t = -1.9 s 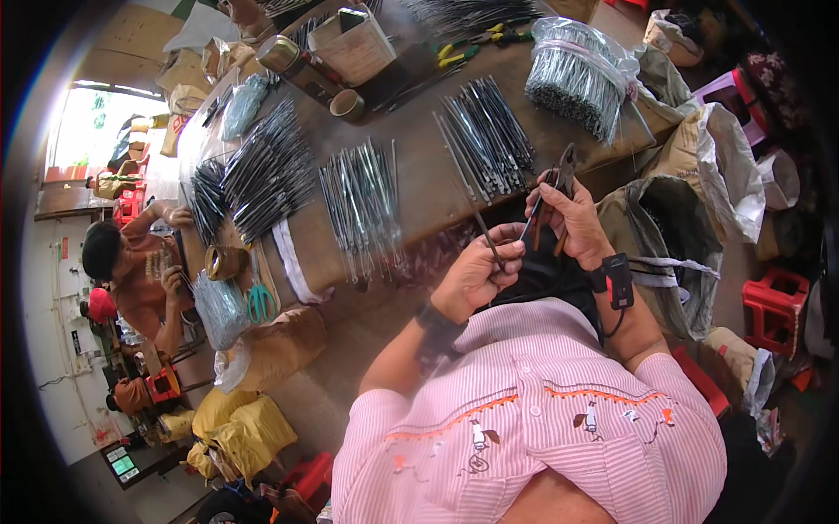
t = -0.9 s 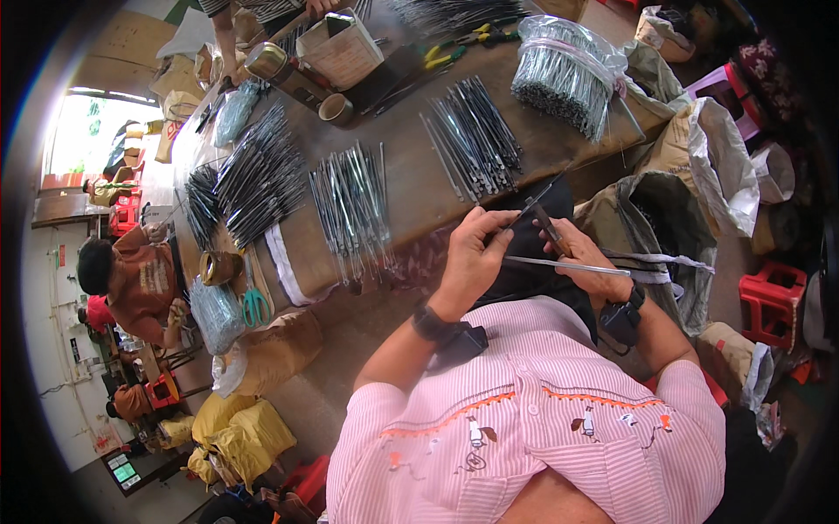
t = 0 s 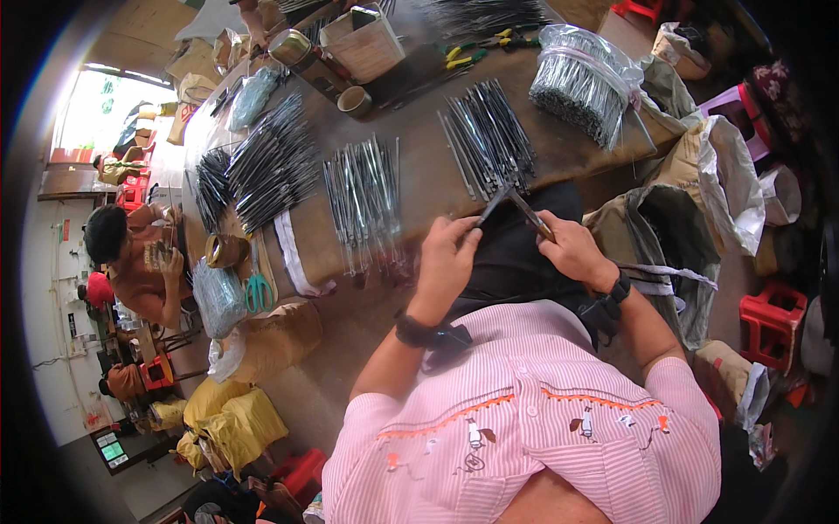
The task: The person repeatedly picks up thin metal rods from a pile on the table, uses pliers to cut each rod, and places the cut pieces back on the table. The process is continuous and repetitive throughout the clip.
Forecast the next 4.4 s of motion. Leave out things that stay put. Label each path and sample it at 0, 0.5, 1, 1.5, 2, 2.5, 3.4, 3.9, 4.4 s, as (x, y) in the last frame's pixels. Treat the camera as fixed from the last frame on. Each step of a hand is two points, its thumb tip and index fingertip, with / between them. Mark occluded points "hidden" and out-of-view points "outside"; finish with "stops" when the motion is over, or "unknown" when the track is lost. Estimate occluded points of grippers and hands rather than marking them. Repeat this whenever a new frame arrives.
brown-handled pliers: (532, 217) (634, 194) (658, 148) (634, 134) (628, 198) (611, 189) (588, 192) (569, 188) (569, 195)
hinged metal rod: (456, 157) hidden hidden hidden (449, 153) (508, 204) (498, 204) (512, 204) (501, 235)
left hand: (475, 233)/(472, 220) (434, 213)/(420, 196) (461, 180)/(442, 175) (456, 185)/(441, 183) (451, 181)/(448, 181) (514, 233)/(513, 219) (512, 233)/(508, 220) (521, 253)/(527, 232) (523, 229)/(517, 230)
right hand: (545, 241)/(538, 224) (625, 223)/(620, 203) (645, 154)/(648, 154) (635, 153)/(636, 148) (635, 180)/(628, 173) (580, 184)/(581, 178) (553, 198)/(556, 185) (543, 199)/(542, 188) (546, 207)/(542, 204)

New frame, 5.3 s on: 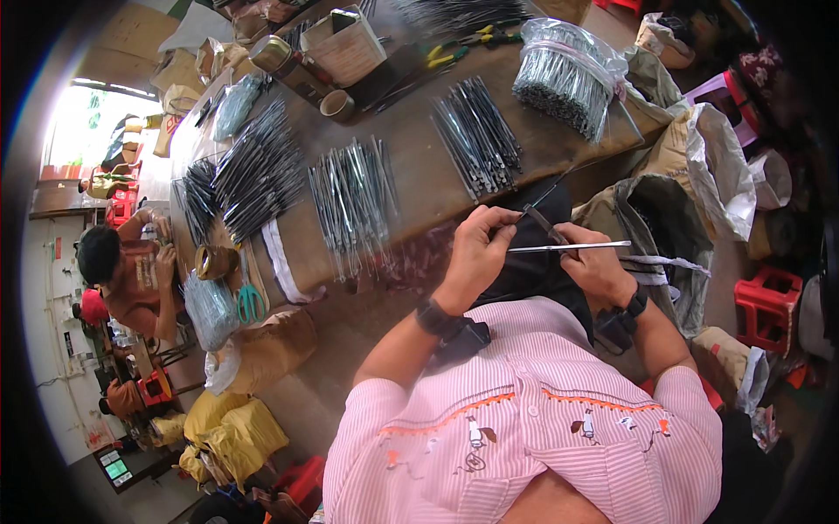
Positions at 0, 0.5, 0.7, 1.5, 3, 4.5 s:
brown-handled pliers: (551, 232) (553, 228) (546, 220) (562, 206) (606, 166) (552, 205)
hinged metal rod: (551, 248) (538, 229) (514, 197) hidden hidden hidden
hinged metal rod: hidden hidden hidden hidden (452, 181) (472, 196)
left hand: (511, 228)/(516, 217) (519, 226)/(513, 211) (496, 232)/(487, 213) (474, 197)/(447, 173) (456, 223)/(456, 208) (501, 241)/(500, 232)
right hand: (568, 255)/(555, 230) (565, 249)/(561, 237) (553, 239)/(548, 224) (561, 238)/(547, 218) (596, 159)/(590, 158) (521, 219)/(523, 209)

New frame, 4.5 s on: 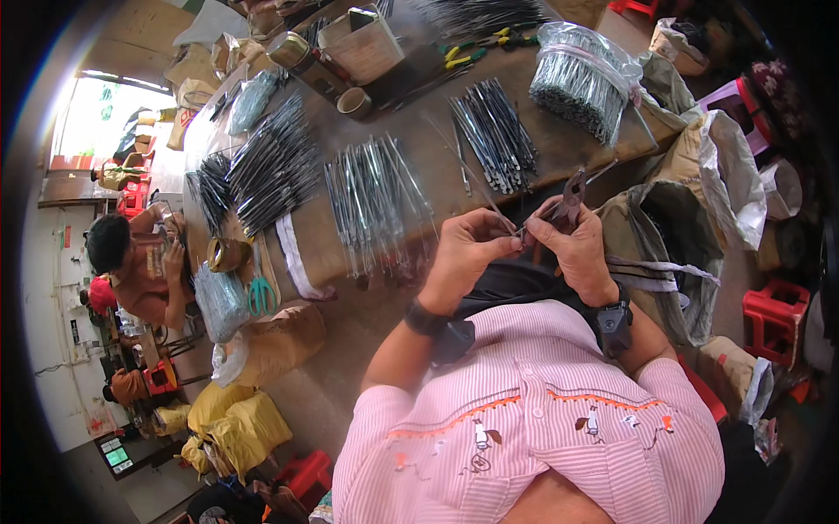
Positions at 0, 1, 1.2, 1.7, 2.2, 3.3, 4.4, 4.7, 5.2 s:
brown-handled pliers: (566, 208) (568, 193) (569, 192) (574, 216) (553, 228) (552, 222) (549, 210) (559, 218) (634, 184)
hinged metal rod: (488, 196) (536, 200) (501, 246) (557, 253) (557, 244) (555, 234) hidden hidden hidden
thin silver wire: (577, 190) (548, 203) (549, 209) (550, 194) (543, 189) (542, 190) hidden hidden hidden
left hand: (516, 242)/(515, 234) (523, 243)/(529, 233) (526, 229)/(522, 232) (522, 228)/(527, 218) (513, 221)/(517, 210) (519, 221)/(518, 212) (446, 199)/(433, 187) (471, 179)/(454, 171) (457, 204)/(460, 200)
right hand: (535, 221)/(538, 211) (544, 205)/(545, 203) (541, 212)/(542, 205) (577, 224)/(561, 230) (574, 256)/(558, 231) (567, 248)/(563, 235) (557, 241)/(544, 228) (560, 246)/(554, 238) (627, 175)/(618, 175)

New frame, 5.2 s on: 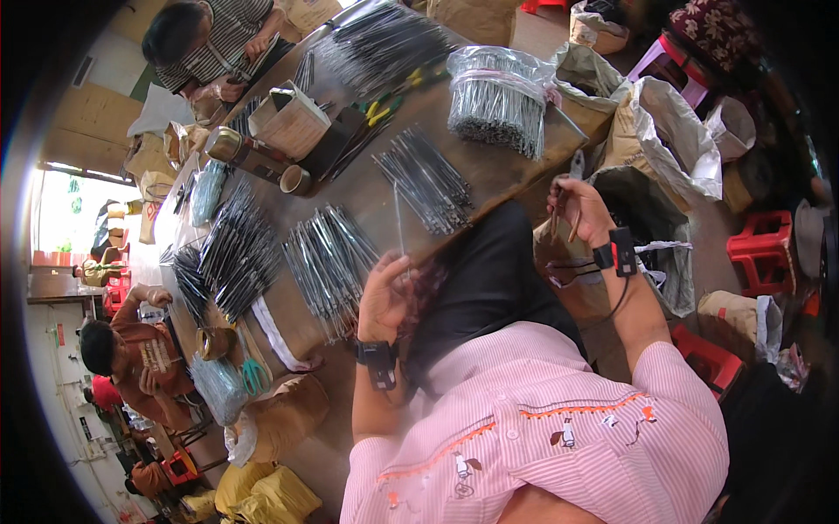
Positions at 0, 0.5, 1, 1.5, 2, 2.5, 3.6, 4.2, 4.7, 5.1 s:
brown-handled pliers: (572, 185) (562, 168) (565, 158) (538, 195) (506, 230) (527, 209) (491, 218) (515, 235) (492, 253) (492, 250)
hinged metal rod: (400, 223) (399, 234) (404, 239) (445, 228) (443, 247) (438, 253) (450, 258) (488, 272) (492, 280) (495, 277)
thin silver wire: hidden hidden hidden (540, 154) (511, 206) (484, 237) (475, 223) (473, 212) stops
left hand: (403, 257)/(406, 252) (404, 266)/(406, 261) (409, 278)/(411, 271) (450, 281)/(453, 269) (471, 271)/(464, 262) (467, 282)/(466, 267) (461, 262)/(465, 261) (455, 260)/(456, 246) (443, 264)/(442, 248) (448, 265)/(448, 249)
right hand: (562, 178)/(554, 181) (544, 158)/(543, 162) (561, 136)/(553, 135) (522, 200)/(520, 194) (481, 249)/(483, 244) (500, 208)/(496, 201) (471, 236)/(474, 228) (519, 234)/(498, 232) (509, 278)/(485, 246) (509, 263)/(503, 254)

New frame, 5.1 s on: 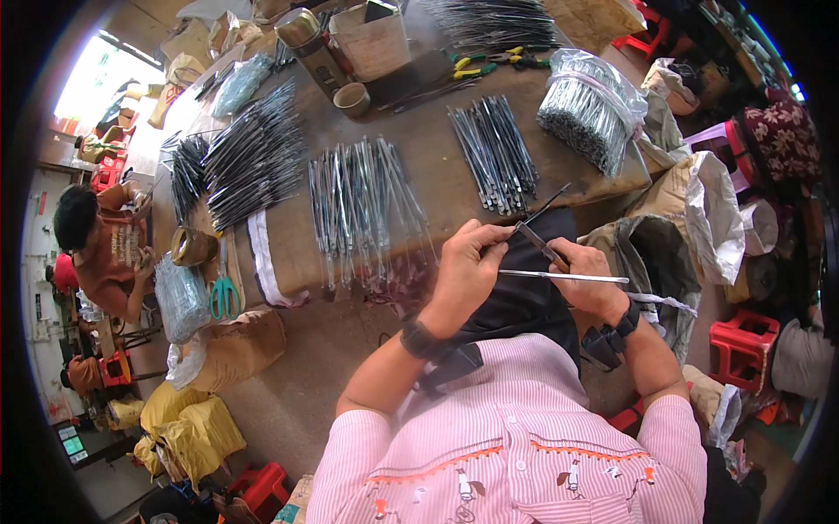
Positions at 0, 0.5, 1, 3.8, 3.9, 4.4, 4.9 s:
brown-handled pliers: (543, 248) (538, 242) (550, 235) hidden (814, 355) hidden hidden
hinged metal rod: (548, 275) (491, 234) hidden hidden hidden hidden hidden
left hand: (504, 246)/(509, 229) (471, 228)/(476, 212) (388, 213)/(383, 201) outside outside outside outside

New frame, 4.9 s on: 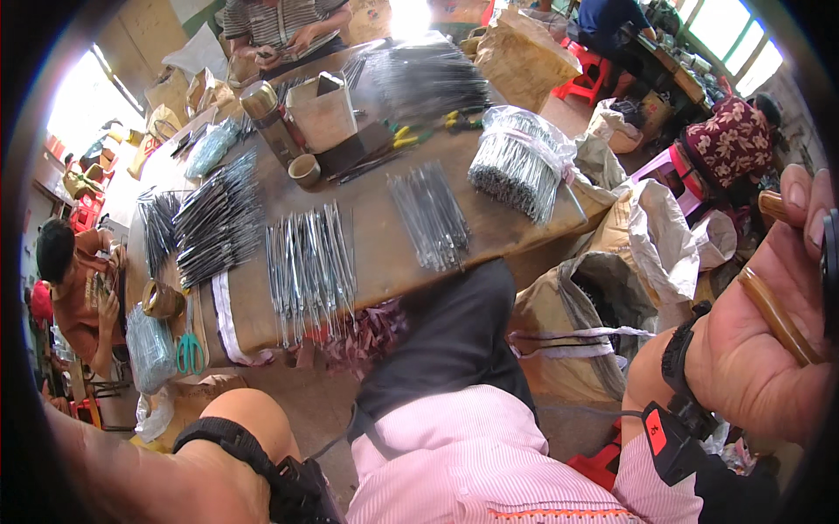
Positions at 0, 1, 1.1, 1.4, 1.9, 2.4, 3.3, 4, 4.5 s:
brown-handled pliers: (794, 272) (577, 307) (577, 307) (570, 291) (578, 230) (577, 224) (565, 222) (499, 274) (480, 301)
hinged metal rod: hidden hidden hidden (397, 206) (396, 213) (364, 247) (381, 252) (414, 297) (420, 300)
thin silver wire: hidden hidden hidden hidden hidden hidden (558, 198) (489, 270) (488, 275)
left hand: outside (417, 238)/(395, 242) (418, 237)/(395, 241) (409, 235)/(403, 243) (398, 245)/(398, 245) (364, 293)/(365, 282) (379, 309)/(381, 294) (430, 334)/(427, 325) (438, 331)/(434, 322)
right hand: (757, 422)/(794, 336) (564, 313)/(562, 313) (562, 314)/(559, 315) (569, 293)/(557, 302) (563, 226)/(563, 228) (558, 219)/(562, 222) (556, 203)/(555, 207) (474, 287)/(477, 278) (452, 315)/(456, 309)

